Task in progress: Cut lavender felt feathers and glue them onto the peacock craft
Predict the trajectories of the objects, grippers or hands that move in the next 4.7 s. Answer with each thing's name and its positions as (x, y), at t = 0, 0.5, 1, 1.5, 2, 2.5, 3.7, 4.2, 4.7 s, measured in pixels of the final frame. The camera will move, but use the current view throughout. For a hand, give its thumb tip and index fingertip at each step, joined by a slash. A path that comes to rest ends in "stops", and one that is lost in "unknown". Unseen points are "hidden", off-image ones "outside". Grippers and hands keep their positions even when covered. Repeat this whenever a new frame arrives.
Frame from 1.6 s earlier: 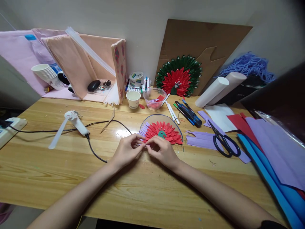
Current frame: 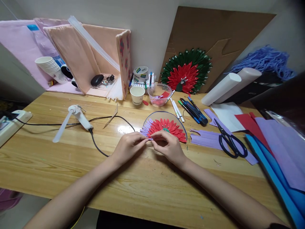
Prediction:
right hand: (152, 142)/(151, 138) (153, 142)/(152, 143) (152, 145)/(150, 146) (151, 144)/(150, 144) (154, 143)/(154, 144) (153, 143)/(152, 144) (153, 140)/(152, 140) stops

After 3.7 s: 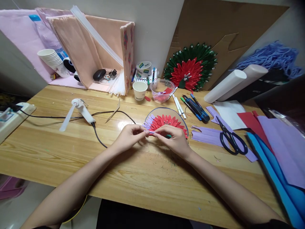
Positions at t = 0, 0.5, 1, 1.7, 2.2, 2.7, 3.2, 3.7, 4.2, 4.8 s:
left hand: (150, 133)/(150, 135) (150, 132)/(149, 136) (150, 132)/(147, 137) (149, 132)/(148, 133) (151, 133)/(149, 135) (149, 131)/(147, 136) (151, 133)/(149, 136) (151, 131)/(149, 137) (146, 127)/(144, 130) (146, 127)/(144, 130)

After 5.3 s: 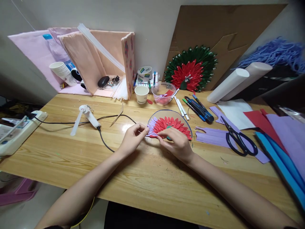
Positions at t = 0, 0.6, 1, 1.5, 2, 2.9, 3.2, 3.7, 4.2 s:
small lavender felt feather: (153, 134) (154, 136) (153, 136) (123, 131) (75, 137) (69, 136) stops
white hot glue gun: (89, 114) (89, 114) (89, 114) (89, 114) (88, 123) (87, 133) stops
left hand: (149, 129)/(148, 133) (150, 130)/(149, 129) (153, 137)/(156, 134) (121, 131)/(124, 130) (72, 138)/(77, 136) (66, 138)/(70, 136) (66, 138)/(71, 136) (67, 138)/(71, 136) (64, 138)/(69, 136)
right hand: (160, 137)/(158, 137) (161, 136)/(159, 137) (158, 135)/(159, 139) (143, 132)/(143, 133) (87, 126)/(91, 123) (91, 140)/(91, 142) (92, 141)/(94, 144) (91, 141)/(95, 145) (92, 141)/(92, 143)

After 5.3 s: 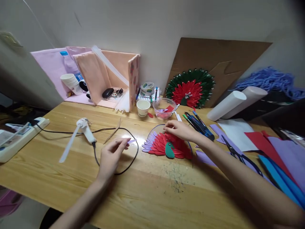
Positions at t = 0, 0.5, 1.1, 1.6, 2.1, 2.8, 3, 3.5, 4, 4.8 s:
small lavender felt feather: (131, 141) (153, 120) (156, 126) (155, 124) (157, 126) (159, 132) (159, 133) (160, 134) stops
left hand: (128, 141)/(130, 140) (153, 119)/(150, 116) (156, 123)/(155, 123) (154, 121)/(153, 122) (156, 123)/(155, 123) (159, 129)/(158, 129) (159, 130)/(159, 130) (160, 131)/(160, 131) (162, 132)/(162, 132) (162, 132)/(163, 132)
right hand: (165, 128)/(165, 130) (163, 133)/(162, 134) (164, 132)/(164, 134) (162, 134)/(159, 134) (162, 135)/(162, 136) (164, 138)/(163, 139) stops

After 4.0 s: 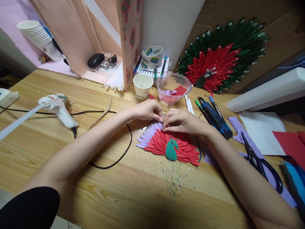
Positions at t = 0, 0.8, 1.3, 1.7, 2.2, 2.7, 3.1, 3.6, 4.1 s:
right hand: (165, 131)/(163, 132) (165, 131)/(163, 131) (166, 124)/(165, 126) (166, 121)/(167, 125) (167, 120)/(166, 125) (167, 121)/(166, 124) (167, 130)/(165, 129) (167, 122)/(166, 121) (169, 120)/(167, 121)

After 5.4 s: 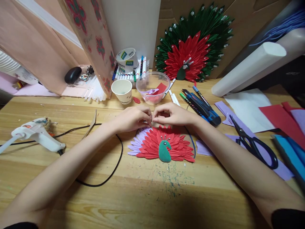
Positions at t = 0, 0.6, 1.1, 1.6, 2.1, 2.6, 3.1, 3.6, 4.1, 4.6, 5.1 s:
right hand: (154, 121)/(153, 123) (154, 120)/(154, 122) (154, 119)/(154, 122) (156, 115)/(156, 119) (157, 113)/(157, 117) (157, 112)/(155, 113) stops

